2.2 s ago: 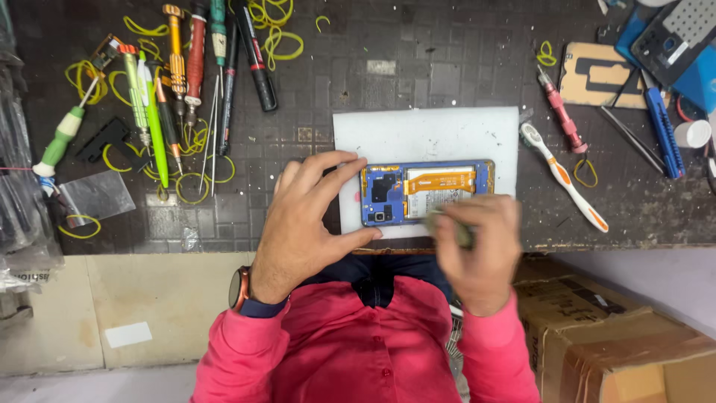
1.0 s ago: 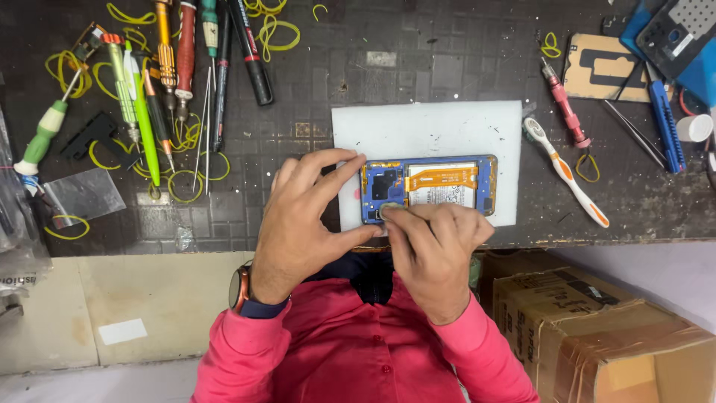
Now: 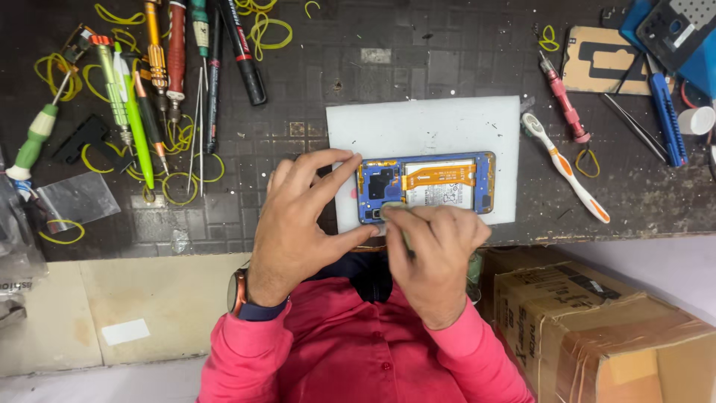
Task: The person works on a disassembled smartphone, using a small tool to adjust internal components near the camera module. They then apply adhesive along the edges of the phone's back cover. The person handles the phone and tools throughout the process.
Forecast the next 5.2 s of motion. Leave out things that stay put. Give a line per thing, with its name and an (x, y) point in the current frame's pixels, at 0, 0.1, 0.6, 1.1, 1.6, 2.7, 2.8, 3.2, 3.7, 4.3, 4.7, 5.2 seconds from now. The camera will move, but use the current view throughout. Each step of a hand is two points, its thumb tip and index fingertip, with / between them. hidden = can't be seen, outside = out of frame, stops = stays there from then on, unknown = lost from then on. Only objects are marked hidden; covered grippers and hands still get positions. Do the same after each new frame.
blue smartphone with open back: (426, 187) (426, 188) (426, 187) (425, 187) (424, 187) (424, 186) (424, 186) (424, 187) (423, 191) (423, 200) (427, 203) (428, 205)
green cleaning cloth: (393, 210) (395, 204) (425, 241) (409, 231) (405, 236) (389, 231) (372, 211) (482, 180) (665, 127) (658, 101) stops
left hand: (370, 230)/(359, 157) (370, 231)/(359, 157) (370, 232)/(359, 157) (369, 232)/(358, 157) (369, 232)/(358, 156) (362, 231)/(357, 155) (363, 230)/(356, 156) (362, 229)/(357, 155) (373, 250)/(355, 160) (369, 253)/(354, 165) (373, 255)/(359, 168) (372, 256)/(361, 172)
right hand: (389, 223)/(386, 210) (391, 217)/(391, 203) (410, 226)/(420, 221) (394, 222)/(406, 212) (390, 223)/(395, 216) (380, 218)/(381, 212) (377, 227)/(367, 218) (376, 225)/(367, 212) (642, 152)/(650, 136) (483, 222)/(533, 158) (442, 236)/(491, 159) (443, 238)/(478, 168)

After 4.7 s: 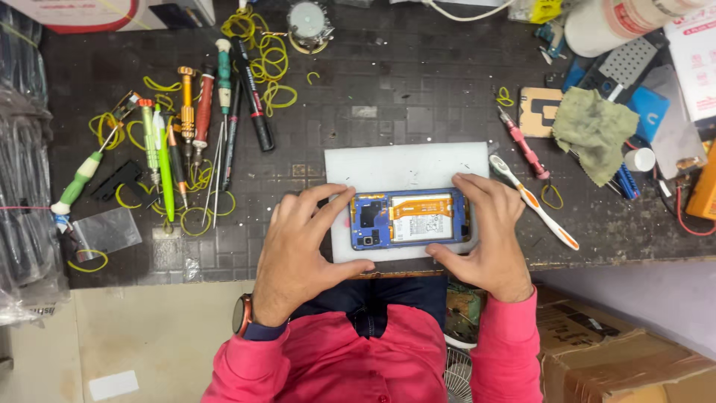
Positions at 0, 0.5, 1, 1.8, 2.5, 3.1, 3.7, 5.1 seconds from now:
blue smartphone with open back: (409, 218) (411, 220) (412, 220) (418, 219) (418, 219) (418, 219) (412, 220) (608, 262)
white foam pad: (408, 203) (408, 203) (408, 203) (408, 203) (408, 203) (408, 203) (408, 203) (445, 236)
left hand: (367, 266)/(350, 190) (366, 268)/(352, 194) (370, 268)/(354, 192) (383, 261)/(340, 190) (526, 401)/(549, 331) (460, 331)/(463, 302) (338, 260)/(331, 215) (412, 254)/(413, 230)
right hand: (427, 249)/(458, 179) (428, 252)/(449, 188) (431, 246)/(451, 188) (486, 247)/(531, 211) (518, 371)/(543, 340) (487, 284)/(508, 262) (406, 246)/(408, 190) (601, 307)/(516, 231)

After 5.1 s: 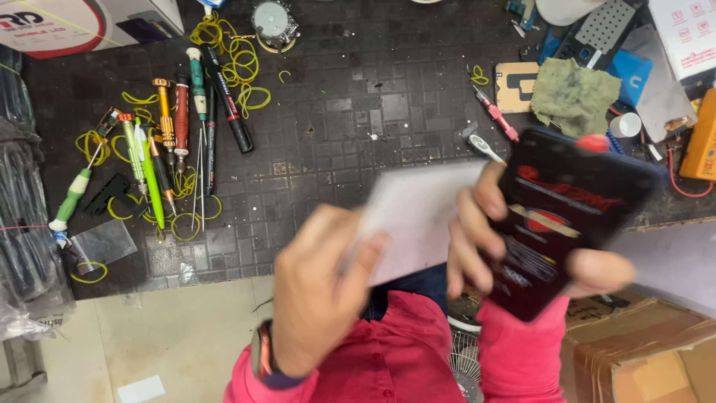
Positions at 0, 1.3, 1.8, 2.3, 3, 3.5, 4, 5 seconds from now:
blue smartphone with open back: (565, 222) (515, 239) (458, 252) (414, 217) (408, 208) stops
white foam pad: (423, 221) (396, 206) stops
left hand: (378, 238)/(378, 214) (346, 216)/(291, 178) (426, 313)/(411, 217) (377, 259)/(377, 196) (386, 248)/(384, 183) (389, 248)/(385, 179) (390, 247)/(382, 186) (390, 246)/(382, 187)
right hand: (562, 269)/(477, 203) (518, 265)/(486, 200) (435, 304)/(458, 209) (595, 251)/(540, 209) (552, 231)/(519, 203) (530, 225)/(522, 204) (498, 218)/(513, 208) (505, 215)/(525, 198)

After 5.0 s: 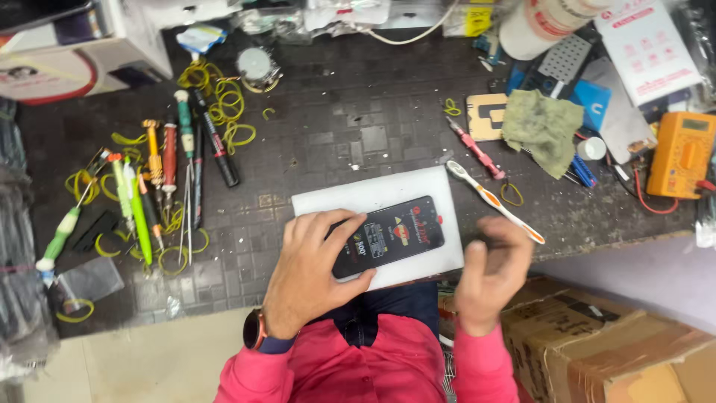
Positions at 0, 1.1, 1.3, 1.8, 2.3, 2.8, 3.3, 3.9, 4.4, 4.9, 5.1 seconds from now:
blue smartphone with open back: (386, 237) (386, 258) (387, 262) (387, 263) (388, 260) (388, 250) stops
left hand: (371, 272)/(361, 217) (368, 296)/(361, 237) (370, 300)/(362, 240) (371, 302)/(362, 242) (370, 298)/(363, 239) (370, 274)/(359, 228) (372, 284)/(361, 234) (372, 278)/(362, 230) (378, 285)/(363, 231) stops
right hand: (477, 240)/(494, 223) (499, 219)/(510, 215) (501, 221)/(513, 218) (503, 221)/(511, 221) (502, 219)/(512, 215) (499, 215)/(512, 208) (506, 221)/(516, 212) stops

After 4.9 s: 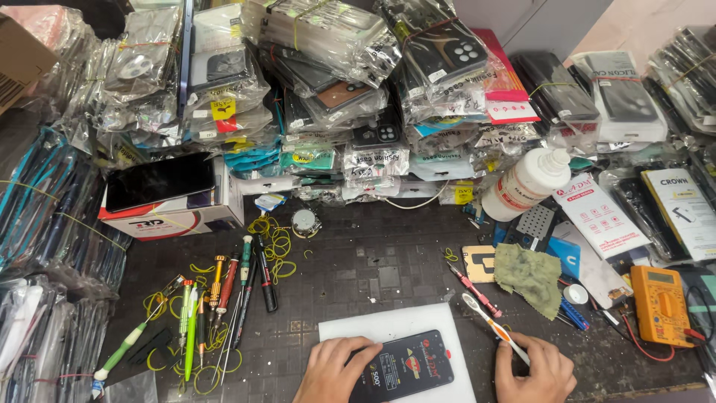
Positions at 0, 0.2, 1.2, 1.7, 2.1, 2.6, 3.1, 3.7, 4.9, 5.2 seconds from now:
blue smartphone with open back: (399, 366) (400, 365) (404, 346) (407, 360) (410, 371) (414, 388) (416, 351) (420, 347) (408, 342) (407, 341)
white and orange toothbrush: (498, 330) (499, 329) (486, 324) (480, 325) (475, 326) (502, 329) stops
left hand: (386, 394)/(376, 344) (388, 399)/(375, 345) (369, 355)/(376, 345) unknown

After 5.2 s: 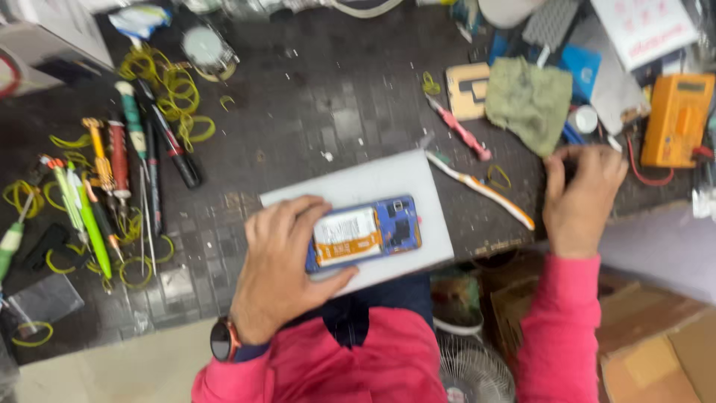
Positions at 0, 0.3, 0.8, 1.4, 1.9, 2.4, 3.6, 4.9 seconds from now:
green cleaning cloth: (528, 101) (530, 114) (527, 129) stops
metal tweezers: hidden hidden hidden (389, 186) (368, 200) (374, 204) (555, 203) (460, 234)
right hand: (552, 164)/(562, 164) (592, 172)/(594, 172) (629, 192)/(624, 185) (404, 197)/(403, 187) (403, 200)/(409, 195) (408, 204)/(410, 199) (512, 217)/(513, 252) (430, 218)/(451, 218)

